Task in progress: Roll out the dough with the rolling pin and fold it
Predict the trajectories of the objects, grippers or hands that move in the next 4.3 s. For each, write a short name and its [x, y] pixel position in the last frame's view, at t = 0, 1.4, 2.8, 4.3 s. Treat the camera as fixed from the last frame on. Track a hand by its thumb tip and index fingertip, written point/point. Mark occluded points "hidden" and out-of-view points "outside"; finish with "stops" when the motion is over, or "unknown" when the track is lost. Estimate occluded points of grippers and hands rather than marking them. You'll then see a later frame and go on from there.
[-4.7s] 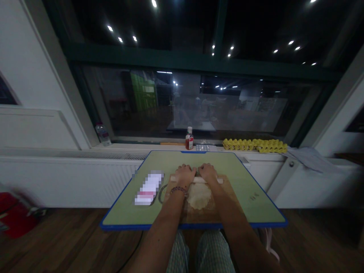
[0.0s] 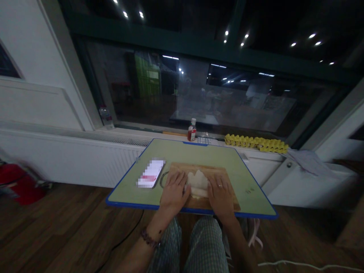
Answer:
left hand: [188, 185]/[189, 176] [188, 189]/[191, 181] [191, 195]/[192, 188] [188, 194]/[192, 188]

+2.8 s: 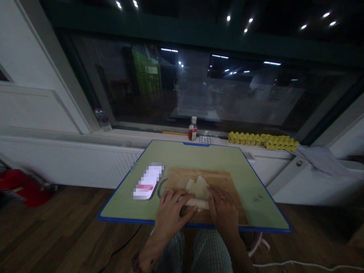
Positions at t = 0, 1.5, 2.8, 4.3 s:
left hand: [192, 207]/[193, 198] [189, 205]/[193, 198] [188, 206]/[192, 198] [191, 200]/[192, 190]

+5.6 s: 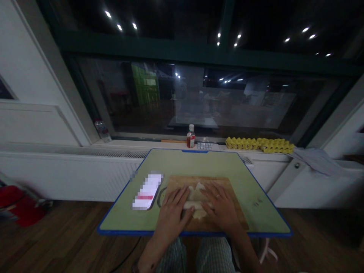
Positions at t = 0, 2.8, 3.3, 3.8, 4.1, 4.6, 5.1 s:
wooden rolling pin: [197, 206] hidden hidden [221, 177] [213, 179] [199, 186] [200, 194]
left hand: [191, 207]/[191, 190] [189, 189]/[188, 175] [206, 212]/[204, 190] [212, 212]/[210, 191] [207, 210]/[203, 189] [199, 220]/[203, 204] [189, 183]/[190, 176]

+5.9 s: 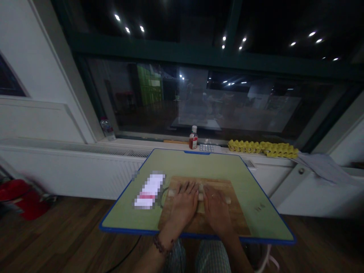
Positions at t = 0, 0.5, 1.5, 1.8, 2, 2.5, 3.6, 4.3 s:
wooden rolling pin: [200, 197] [200, 209] [199, 201] [198, 193] [198, 192] [197, 193] [199, 199] [199, 202]
left hand: [196, 195]/[199, 186] [198, 224]/[200, 203] [198, 211]/[199, 194] [198, 194]/[197, 183] [198, 191]/[198, 183] [196, 190]/[195, 185] [200, 196]/[199, 183] [199, 205]/[198, 189]
right hand: [206, 196]/[203, 188] [205, 221]/[205, 202] [205, 205]/[204, 191] [205, 188]/[202, 184] [205, 187]/[202, 182] [203, 183]/[200, 179] [206, 190]/[203, 185] [207, 200]/[205, 188]

